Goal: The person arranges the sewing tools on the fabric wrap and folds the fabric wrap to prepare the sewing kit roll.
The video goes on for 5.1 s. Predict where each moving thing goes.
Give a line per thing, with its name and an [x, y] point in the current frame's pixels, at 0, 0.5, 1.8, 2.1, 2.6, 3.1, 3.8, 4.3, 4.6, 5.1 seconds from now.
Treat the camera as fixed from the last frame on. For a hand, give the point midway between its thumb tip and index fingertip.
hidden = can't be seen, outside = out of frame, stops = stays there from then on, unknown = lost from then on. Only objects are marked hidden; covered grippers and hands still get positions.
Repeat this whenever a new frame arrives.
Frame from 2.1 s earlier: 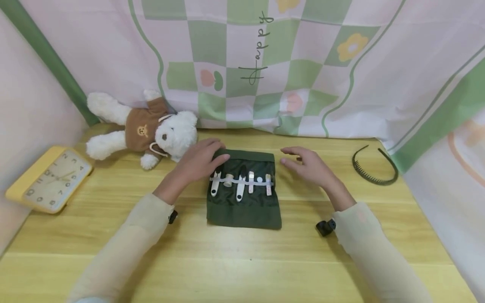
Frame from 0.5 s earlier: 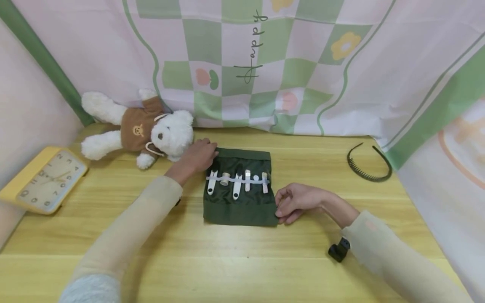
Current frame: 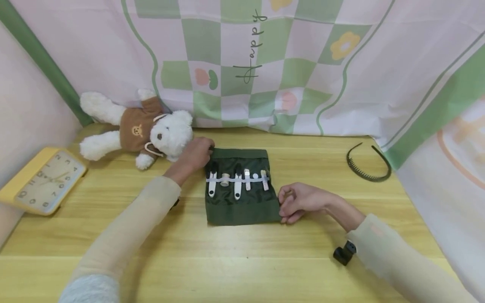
dark green fabric tool wrap: [241, 186] [242, 184] [248, 174] [248, 174] [248, 173] [247, 174] [246, 172] stops
left hand: [223, 149] [218, 155] [215, 190] [215, 196] [220, 187] [218, 197] [215, 191] [215, 180] stops
right hand: [291, 209] [298, 196] [295, 146] [293, 144] [295, 161] [293, 195] [294, 194] [295, 180] stops

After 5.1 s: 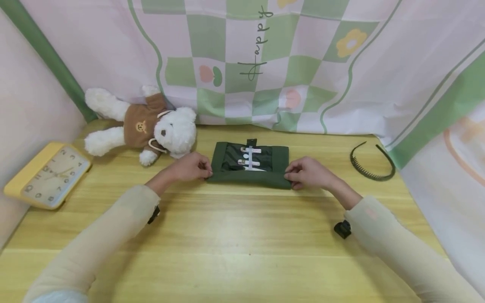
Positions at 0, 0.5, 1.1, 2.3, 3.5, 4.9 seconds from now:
left hand: [221, 175] [224, 172] [227, 170] [226, 171] [226, 155] [251, 162]
right hand: [296, 177] [294, 177] [294, 178] [296, 178] [292, 157] [292, 150]

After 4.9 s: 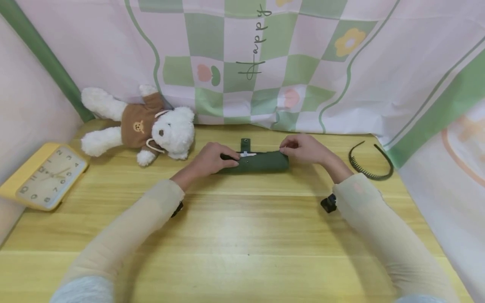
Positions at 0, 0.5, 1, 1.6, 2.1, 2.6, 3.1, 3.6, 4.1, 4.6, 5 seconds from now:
left hand: [250, 162] [250, 162] [249, 162] [246, 157] [245, 156] [245, 155] [245, 151] [245, 153] [248, 152] [252, 162] [251, 161]
right hand: [290, 150] [264, 141] [255, 139] [255, 140] [256, 147] [256, 152] [255, 152] [256, 155] [255, 152] [256, 154] [258, 160]

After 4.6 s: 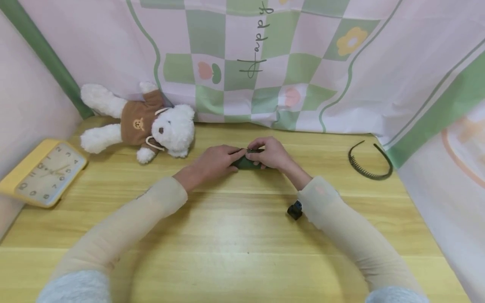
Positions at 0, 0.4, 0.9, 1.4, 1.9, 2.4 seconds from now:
right hand: [256, 152] [258, 159] stops

